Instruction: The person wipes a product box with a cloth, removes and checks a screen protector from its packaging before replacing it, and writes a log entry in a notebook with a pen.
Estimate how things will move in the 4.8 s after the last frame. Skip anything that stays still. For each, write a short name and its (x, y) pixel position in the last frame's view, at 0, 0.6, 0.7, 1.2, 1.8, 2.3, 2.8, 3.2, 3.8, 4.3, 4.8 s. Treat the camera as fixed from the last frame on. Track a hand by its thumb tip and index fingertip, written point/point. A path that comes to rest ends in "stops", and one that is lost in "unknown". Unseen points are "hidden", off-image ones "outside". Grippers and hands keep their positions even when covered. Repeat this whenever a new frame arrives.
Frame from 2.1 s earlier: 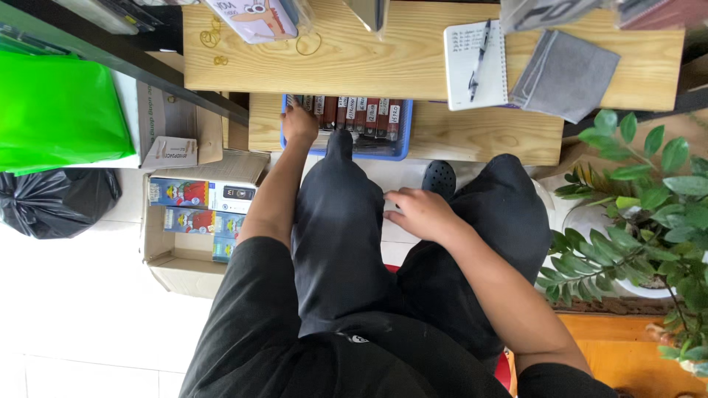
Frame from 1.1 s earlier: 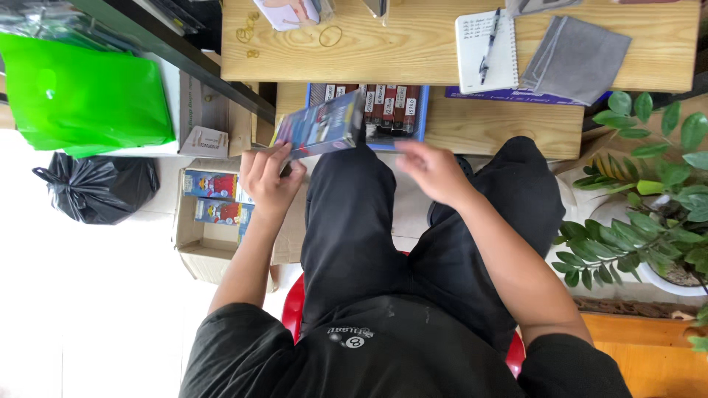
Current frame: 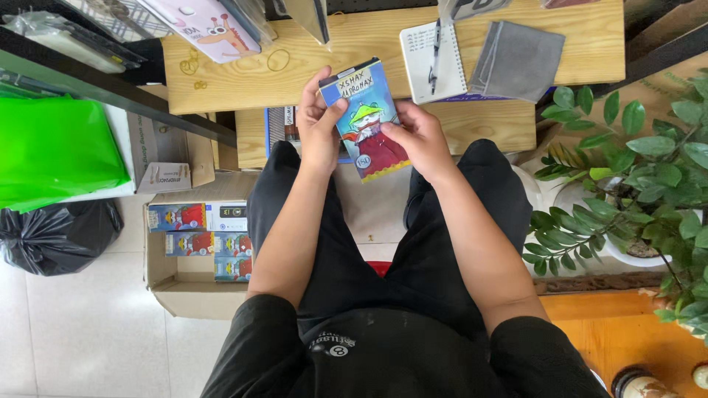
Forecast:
colorful screen protector box: (368, 118) (355, 140) (355, 142) (376, 122) (381, 122) (350, 150) (351, 155) (366, 247) (349, 184) (348, 205) (378, 233)
grey cleaning cloth: (518, 61) (518, 61) (518, 61) (518, 61) (518, 61) (519, 59) (485, 115) (358, 191) (340, 247) (352, 265) (396, 147)
left hand: (345, 100)/(328, 73) (312, 98)/(346, 81) (315, 96)/(351, 83) (399, 147)/(373, 88) (396, 154)/(389, 103) (315, 108)/(351, 88) (311, 114)/(361, 91) (322, 147)/(360, 119) (303, 187)/(339, 151) (301, 194)/(341, 161) (341, 200)/(380, 188)
right hand: (384, 125)/(382, 109) (378, 146)/(379, 140) (394, 128)/(392, 139) (402, 126)/(402, 107) (444, 86)/(446, 80) (530, 73)/(523, 87) (516, 101)/(527, 96) (344, 226)/(362, 208) (329, 285)/(320, 246) (342, 297)/(333, 264) (405, 166)/(392, 137)

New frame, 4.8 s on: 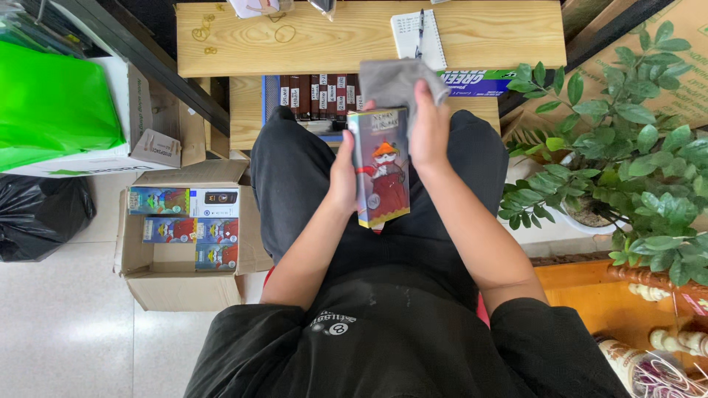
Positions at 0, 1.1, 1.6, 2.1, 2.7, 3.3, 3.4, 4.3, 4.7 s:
colorful screen protector box: (381, 167) (368, 173) (302, 137) (350, 159) (350, 157) (369, 206) (376, 203) (372, 206) (370, 166)
grey cleaning cloth: (398, 84) (396, 103) (367, 181) (399, 153) (401, 163) (364, 162) (368, 142) (374, 167) (396, 133)
left hand: (350, 131)/(381, 129) (336, 144)/(353, 113) (245, 113)/(275, 99) (297, 125)/(324, 102) (305, 124)/(324, 103) (335, 138)/(359, 118) (349, 138)/(360, 119) (348, 131)/(358, 125) (352, 130)/(334, 108)
right hand: (410, 87)/(397, 69) (396, 146)/(392, 118) (371, 192)/(362, 160) (388, 164)/(371, 141) (417, 167)/(426, 148) (368, 188)/(350, 159) (371, 173)/(355, 139) (378, 200)/(361, 171) (390, 156)/(395, 126)

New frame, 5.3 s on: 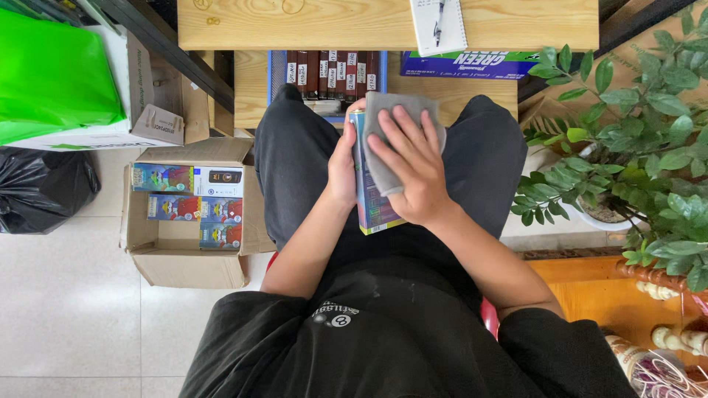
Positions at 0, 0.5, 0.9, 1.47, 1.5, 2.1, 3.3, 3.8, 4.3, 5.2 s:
colorful screen protector box: (373, 190) (374, 128) (364, 143) (373, 185) (371, 185) (361, 140) (390, 175) (398, 133) (371, 166) (328, 135)
grey cleaning cloth: (400, 138) (378, 173) (371, 209) (388, 121) (388, 126) (371, 197) (412, 139) (399, 185) (426, 132) (389, 147)
left hand: (346, 126)/(368, 105) (340, 118)/(373, 103) (329, 106)/(354, 88) (346, 120)/(364, 100) (345, 120)/(364, 100) (321, 107)/(350, 91) (404, 218)/(368, 118) (395, 219)/(360, 114) (336, 155)/(350, 94) (271, 131)/(293, 110)
right hand: (397, 155)/(384, 125) (348, 214)/(337, 171) (371, 247)/(344, 219) (367, 160)/(363, 117) (366, 163)/(363, 120) (371, 224)/(345, 206) (418, 181)/(399, 137) (407, 231)/(381, 193) (449, 132)/(433, 136) (377, 183)/(383, 142)

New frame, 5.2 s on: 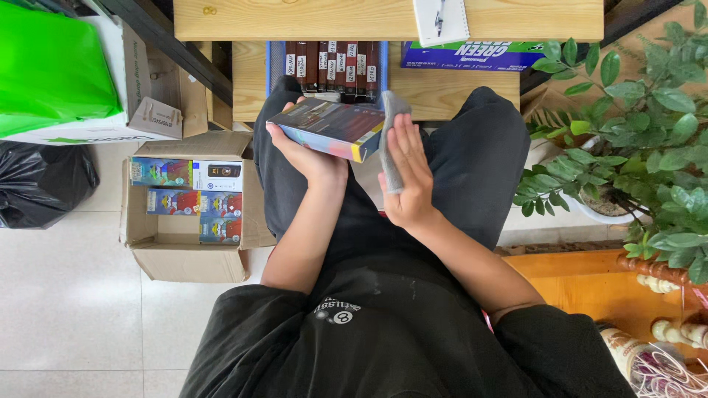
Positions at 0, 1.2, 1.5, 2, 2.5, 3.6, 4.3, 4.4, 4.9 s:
colorful screen protector box: (329, 127) (345, 134) (361, 137) (377, 145) (386, 108) (380, 126) stops
grey cleaning cloth: (392, 138) (501, 67) (525, 16) (511, 10) stops
left hand: (271, 123)/(293, 102) (294, 116)/(307, 70) (328, 121)/(352, 80) (350, 132)/(381, 114) (408, 139)/(365, 73) (398, 136)/(374, 92) (395, 135)/(376, 89) (394, 137)/(374, 89) (391, 142)/(354, 79)
right hand: (379, 175)/(385, 133) (537, 60)/(511, 52) (567, 14)/(537, 4) (453, 51)/(443, 41) (399, 116)/(420, 92) (407, 132)/(394, 113) (409, 134)/(392, 107) (418, 132)/(394, 104) (393, 131)/(401, 101)

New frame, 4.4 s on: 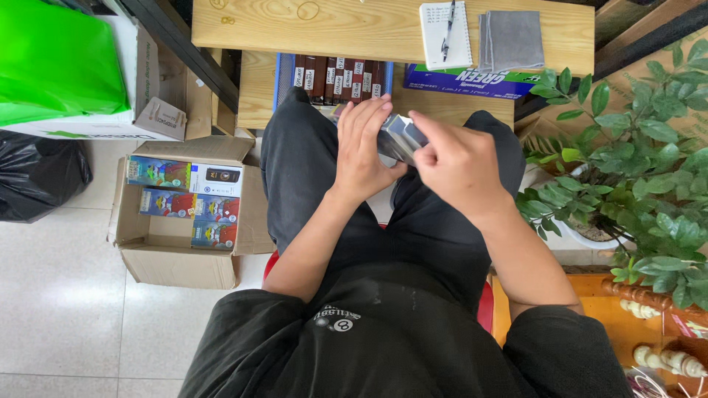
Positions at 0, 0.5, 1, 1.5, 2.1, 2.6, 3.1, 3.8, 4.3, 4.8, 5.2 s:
colorful screen protector box: (395, 137) (394, 133) (403, 143) (394, 138) (401, 145) (414, 146) (392, 140) (290, 73) (267, 33) (285, 16) (285, 16)
translucent white protector sleeve: hidden hidden hidden hidden hidden hidden hidden (437, 102) (408, 122) (410, 105) (433, 27)
left hand: (405, 150)/(392, 103) (401, 155)/(373, 93) (410, 165)/(398, 136) (407, 155)/(361, 107) (419, 166)/(367, 135) (405, 164)/(413, 127) (385, 164)/(428, 129) (252, 54)/(284, 38) outside (316, 45)/(318, 36) (412, 42)/(415, 40)
right hand: (430, 146)/(410, 118) (410, 143)/(420, 116) (445, 130)/(443, 119) (419, 163)/(416, 173) (423, 167)/(422, 162) (423, 157)/(424, 154) (423, 155)/(423, 156) (468, 81)/(465, 82) (433, 87)/(435, 89) (434, 71)/(435, 68) (448, 13)/(449, 16)

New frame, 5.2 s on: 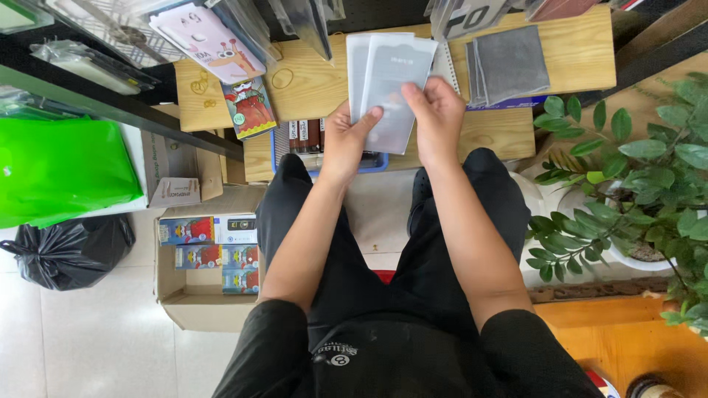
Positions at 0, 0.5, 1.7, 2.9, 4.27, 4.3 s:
translucent white protector sleeve: (397, 94) (403, 93) (416, 102) (387, 124) (418, 177) (418, 179)
translucent white protector sleeve: (357, 77) (360, 93) (351, 88) stops
black glass screen protector: hidden hidden hidden (393, 69) (449, 119) (451, 119)
left hand: (378, 111)/(381, 106) (354, 106)/(359, 103) (385, 158)/(395, 100) (376, 125)/(403, 119) (401, 197)/(438, 167) (400, 199)/(438, 170)
right hand: (408, 81)/(412, 80) (428, 83)/(420, 93) (431, 84)/(433, 92) (401, 110)/(405, 116) (479, 73)/(449, 57) (486, 71)/(452, 55)

